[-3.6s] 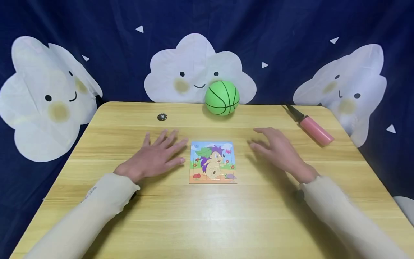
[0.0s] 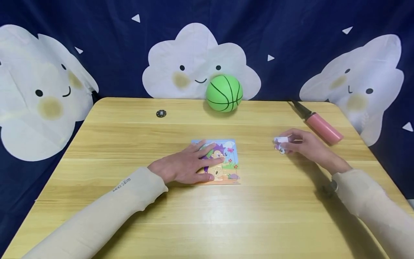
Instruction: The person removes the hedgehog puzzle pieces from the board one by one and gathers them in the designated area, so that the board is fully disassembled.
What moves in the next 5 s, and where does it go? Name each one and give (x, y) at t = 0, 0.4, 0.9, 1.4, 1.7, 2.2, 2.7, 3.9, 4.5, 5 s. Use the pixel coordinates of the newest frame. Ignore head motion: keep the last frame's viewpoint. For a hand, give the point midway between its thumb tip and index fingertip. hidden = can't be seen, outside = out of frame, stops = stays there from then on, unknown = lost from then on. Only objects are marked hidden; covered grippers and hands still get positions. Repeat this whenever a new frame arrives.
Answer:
puzzle edge piece with purple spikes and green leaves: (213, 145) (213, 145) (213, 145) (213, 145) (213, 145) (213, 145) (213, 145) (214, 145) (243, 138) (264, 138)
right hand: (281, 141) (284, 140) (285, 141) (256, 139) (235, 144) (221, 149) (221, 148) (220, 149) (251, 138) (272, 140)

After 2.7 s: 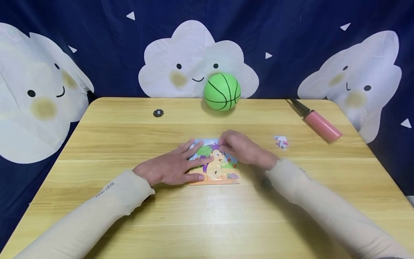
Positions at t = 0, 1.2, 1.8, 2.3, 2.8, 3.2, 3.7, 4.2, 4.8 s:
puzzle edge piece with purple spikes and green leaves: (212, 145) (212, 145) (242, 137) (263, 137) (265, 142) stops
right hand: (219, 147) (219, 148) (249, 137) (271, 138) (273, 142) (271, 143) (272, 141) (251, 137) (212, 147)

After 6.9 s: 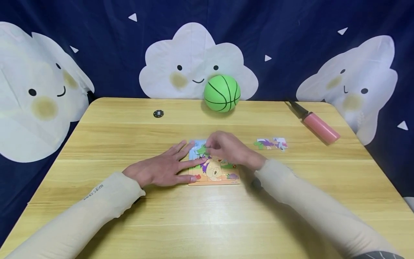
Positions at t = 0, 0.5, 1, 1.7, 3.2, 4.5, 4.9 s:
puzzle corner piece with blue sky and green leaves: (199, 148) (222, 137) (242, 141) (246, 144) hidden hidden (246, 144)
right hand: (205, 150) (228, 141) (249, 142) (251, 147) (237, 152) (228, 159) (229, 158)

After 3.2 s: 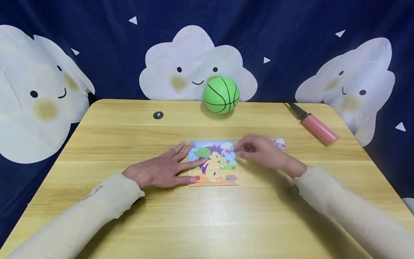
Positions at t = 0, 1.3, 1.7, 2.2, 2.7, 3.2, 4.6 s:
puzzle edge piece with hedgehog snout and red flowers: (226, 163) (226, 160) (225, 160) (243, 149) (280, 155) (285, 160) (284, 161)
right hand: (236, 153) (227, 160) (228, 159) (250, 147) (286, 151) (292, 157) (277, 151)

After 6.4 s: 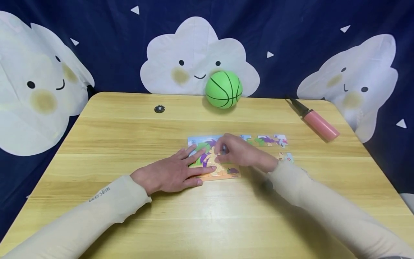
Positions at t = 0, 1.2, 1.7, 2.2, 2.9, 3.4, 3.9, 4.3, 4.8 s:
puzzle piece with beige hedgehog body: (212, 158) (218, 150) (259, 146) (269, 157) stops
right hand: (214, 157) (221, 145) (263, 141) (272, 154) (274, 154) (273, 154) (273, 155) (266, 149) (222, 151)

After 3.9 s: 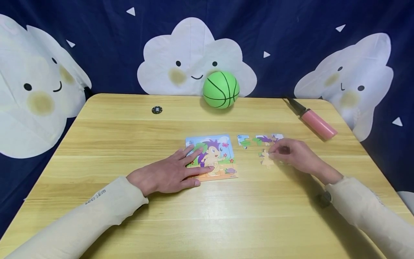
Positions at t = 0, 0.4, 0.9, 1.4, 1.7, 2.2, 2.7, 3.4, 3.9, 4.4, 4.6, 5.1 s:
puzzle edge piece with red flowers and purple spikes: (196, 160) (196, 160) (196, 160) (196, 160) (195, 159) (196, 158) (224, 147) (249, 157) stops
right hand: (270, 155) (263, 149) (220, 151) (200, 159) (198, 160) (198, 154) (227, 143) (252, 156) (249, 157) (248, 159) (248, 157) (232, 163)

